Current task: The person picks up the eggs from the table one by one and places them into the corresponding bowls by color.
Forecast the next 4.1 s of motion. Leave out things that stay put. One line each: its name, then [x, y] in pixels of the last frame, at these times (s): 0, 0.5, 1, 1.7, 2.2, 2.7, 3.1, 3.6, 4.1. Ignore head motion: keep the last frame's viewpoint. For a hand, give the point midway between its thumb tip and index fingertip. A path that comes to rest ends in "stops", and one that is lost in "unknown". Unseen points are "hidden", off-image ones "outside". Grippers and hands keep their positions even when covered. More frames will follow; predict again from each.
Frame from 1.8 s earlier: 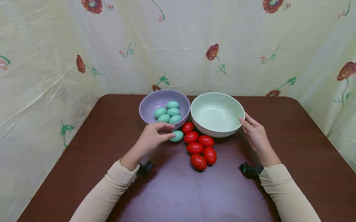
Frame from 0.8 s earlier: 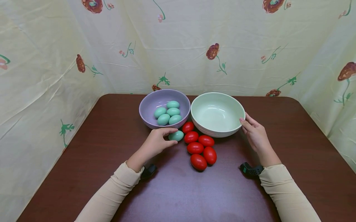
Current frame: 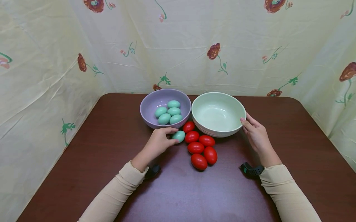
mint green egg: [179, 137] [179, 137] [179, 137] [178, 138] [178, 135] [178, 134] [179, 134] [177, 130] [171, 125]
left hand: [177, 137] [179, 137] [177, 138] [177, 138] [177, 136] [177, 134] [178, 134] [175, 130] [169, 126]

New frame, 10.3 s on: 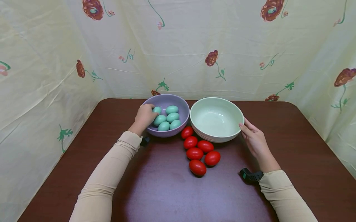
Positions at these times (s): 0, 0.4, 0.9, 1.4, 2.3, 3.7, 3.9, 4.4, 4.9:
left hand: [155, 111] [157, 107] [181, 130] [196, 151] [202, 164] [201, 171] [201, 171] [199, 173] [200, 170]

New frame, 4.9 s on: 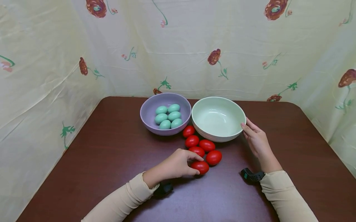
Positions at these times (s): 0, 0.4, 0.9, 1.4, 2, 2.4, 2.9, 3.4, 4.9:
red egg: [200, 167] [201, 159] [208, 142] [211, 127] [218, 120] [220, 119] [218, 121] [216, 124] [215, 127]
left hand: [201, 169] [202, 160] [209, 142] [212, 127] [219, 119] [220, 118] [219, 120] [217, 124] [215, 119]

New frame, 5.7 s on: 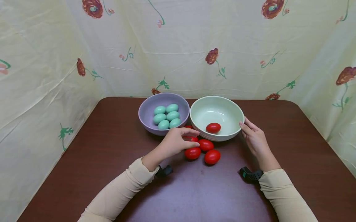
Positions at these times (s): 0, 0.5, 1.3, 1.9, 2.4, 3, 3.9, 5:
red egg: [192, 153] [192, 153] [194, 153] [196, 155] [197, 156] [197, 152] [207, 127] [215, 113]
left hand: [199, 140] [196, 148] [196, 152] [197, 156] [197, 156] [198, 152] [206, 126] [215, 112]

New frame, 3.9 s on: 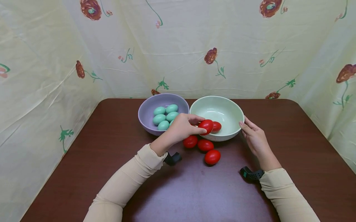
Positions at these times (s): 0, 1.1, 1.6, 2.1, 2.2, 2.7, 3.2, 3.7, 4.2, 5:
red egg: [206, 127] [214, 113] [214, 115] [214, 118] [214, 119] [214, 121] [215, 122] [215, 121] [212, 119] [212, 119]
left hand: [206, 126] [215, 112] [215, 113] [215, 116] [215, 117] [215, 120] [215, 121] [215, 118] [209, 132] [213, 151]

